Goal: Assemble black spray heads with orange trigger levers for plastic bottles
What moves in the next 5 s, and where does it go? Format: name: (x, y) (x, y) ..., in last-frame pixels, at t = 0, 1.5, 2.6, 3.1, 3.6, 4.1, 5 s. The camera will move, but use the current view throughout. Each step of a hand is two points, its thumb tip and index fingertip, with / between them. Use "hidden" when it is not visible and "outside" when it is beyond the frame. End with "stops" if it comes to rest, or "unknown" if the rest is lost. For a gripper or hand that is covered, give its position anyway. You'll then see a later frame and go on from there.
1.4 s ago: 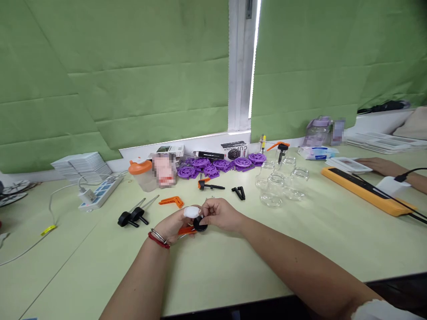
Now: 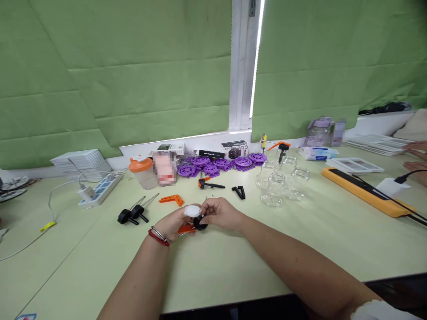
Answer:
black spray head with orange trigger: (199, 223) (199, 224) (198, 224) (198, 224) (202, 195) (219, 171) (215, 179)
orange trigger lever: (172, 199) (172, 199) (172, 199) (172, 199) (172, 199) (172, 199) (179, 204)
left hand: (198, 214)/(206, 213) (198, 214)/(206, 213) (196, 212)/(207, 210) (198, 210)/(206, 214) (215, 220)/(202, 182) (189, 200)/(178, 183) (175, 207)/(178, 198)
right hand: (200, 224)/(203, 215) (199, 226)/(202, 216) (200, 225)/(202, 217) (200, 221)/(201, 215) (204, 203)/(203, 211) (229, 179)/(230, 181) (228, 183)/(227, 184)

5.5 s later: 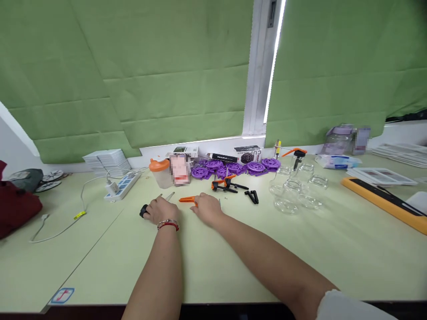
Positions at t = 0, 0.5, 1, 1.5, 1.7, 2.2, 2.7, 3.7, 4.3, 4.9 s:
black spray head with metal tube: hidden hidden hidden (206, 195) (210, 197) (215, 200) (217, 201) (225, 206) (227, 212) (208, 200)
orange trigger lever: (190, 199) (192, 198) (194, 199) (244, 190) (251, 193) (254, 201) (252, 197) (238, 200) (231, 206) (211, 193)
orange trigger lever: (187, 201) (188, 201) (190, 197) (203, 199) stops
left hand: (168, 205)/(163, 201) (169, 205)/(165, 200) (170, 205)/(166, 200) (210, 197)/(207, 186) (213, 200)/(211, 191) (219, 206)/(216, 197) (220, 210)/(219, 200) (235, 215)/(227, 200) (224, 200)/(229, 198) (204, 193)/(208, 186)
right hand: (192, 208)/(196, 205) (196, 206)/(199, 202) (199, 201)/(201, 199) (247, 188)/(250, 184) (251, 186)/(253, 188) (243, 192)/(243, 193) (243, 191)/(239, 191) (235, 203)/(234, 197) (227, 210)/(224, 205) (227, 212)/(220, 209)

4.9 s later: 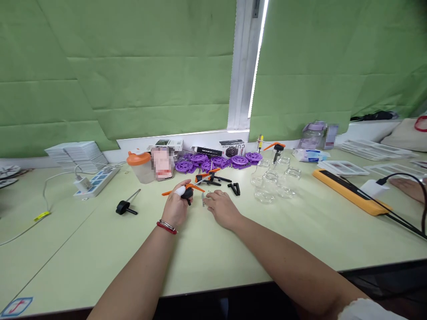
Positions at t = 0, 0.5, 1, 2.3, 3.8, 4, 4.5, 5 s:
black spray head with metal tube: (187, 194) (187, 193) (189, 194) (211, 211) (213, 214) (211, 215) stops
orange trigger lever: (193, 187) (192, 186) (194, 186) (219, 207) (223, 213) (222, 214) stops
small metal piston rod: (204, 201) hidden hidden (214, 195) (212, 199) stops
left hand: (185, 187)/(190, 180) (185, 186)/(190, 179) (186, 187)/(192, 181) (204, 193)/(223, 201) (206, 193)/(222, 206) (208, 197)/(218, 210) (212, 204)/(222, 209) (212, 202)/(221, 207)
right hand: (209, 206)/(203, 202) (204, 215)/(202, 217) (204, 222)/(206, 227) (220, 190)/(215, 187) (219, 194)/(210, 194) (219, 196)/(210, 196) (217, 194)/(213, 193) (217, 196)/(213, 197)

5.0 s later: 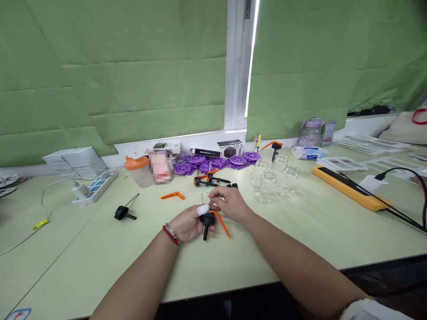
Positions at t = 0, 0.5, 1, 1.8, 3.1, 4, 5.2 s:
black spray head with metal tube: (208, 219) (207, 213) (210, 220) (204, 211) (195, 200) stops
orange trigger lever: (220, 220) hidden hidden (207, 199) (199, 189) stops
black plastic nozzle: (235, 186) (235, 186) (235, 186) (235, 186) (237, 183) (211, 200) (209, 204)
small metal piston rod: (210, 203) hidden hidden (209, 219) (205, 206) hidden hidden
left hand: (210, 204)/(219, 209) (210, 204)/(214, 203) (215, 216)/(216, 206) (209, 207)/(208, 202) (199, 197)/(196, 193) (202, 201)/(193, 190) (204, 203)/(196, 190)
right hand: (215, 198)/(211, 199) (211, 206)/(202, 201) (212, 215)/(199, 218) (214, 201)/(202, 200) (244, 188)/(238, 181) (214, 203)/(204, 200) (213, 206)/(201, 203)

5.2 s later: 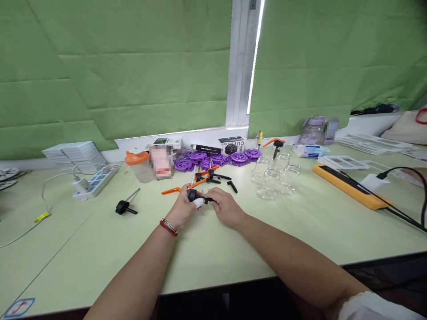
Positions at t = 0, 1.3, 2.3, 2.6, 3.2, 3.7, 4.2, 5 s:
black spray head with metal tube: (193, 195) (195, 187) (204, 195) (202, 195) (193, 207) (193, 207) (195, 210) (197, 211)
orange trigger lever: (197, 184) (194, 181) hidden hidden (182, 216) (182, 216) (182, 218) (185, 218)
black plastic nozzle: (209, 200) (212, 209) (212, 212) (209, 209) hidden hidden hidden hidden
left hand: (205, 199)/(196, 186) (201, 194)/(196, 175) (218, 220)/(206, 180) (215, 217)/(203, 182) (194, 195)/(199, 198) (193, 192)/(198, 198) (194, 194)/(200, 199) (198, 198)/(200, 207)
right hand: (214, 202)/(202, 199) (206, 204)/(202, 200) (205, 202)/(207, 191) (205, 199)/(206, 188) (211, 191)/(210, 189) (214, 192)/(213, 194) (202, 196)/(201, 194) (199, 206)/(199, 206)

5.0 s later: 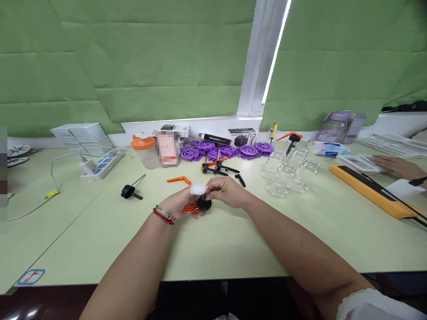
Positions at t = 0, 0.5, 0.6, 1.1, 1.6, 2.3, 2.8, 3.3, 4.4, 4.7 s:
left hand: (206, 189)/(207, 198) (206, 189)/(208, 200) (206, 189)/(208, 199) (205, 190)/(207, 196) (204, 187)/(207, 196) (206, 187)/(207, 199) (208, 185)/(210, 197) (208, 179)/(213, 196) (209, 181)/(214, 197) (204, 176)/(213, 195)
right hand: (207, 198)/(206, 198) (205, 201)/(207, 198) (205, 201)/(208, 197) (205, 203)/(208, 196) (204, 201)/(205, 195) (205, 202)/(208, 196) (207, 202)/(210, 195) (207, 199)/(210, 193) (207, 197)/(208, 194) (209, 184)/(211, 188)

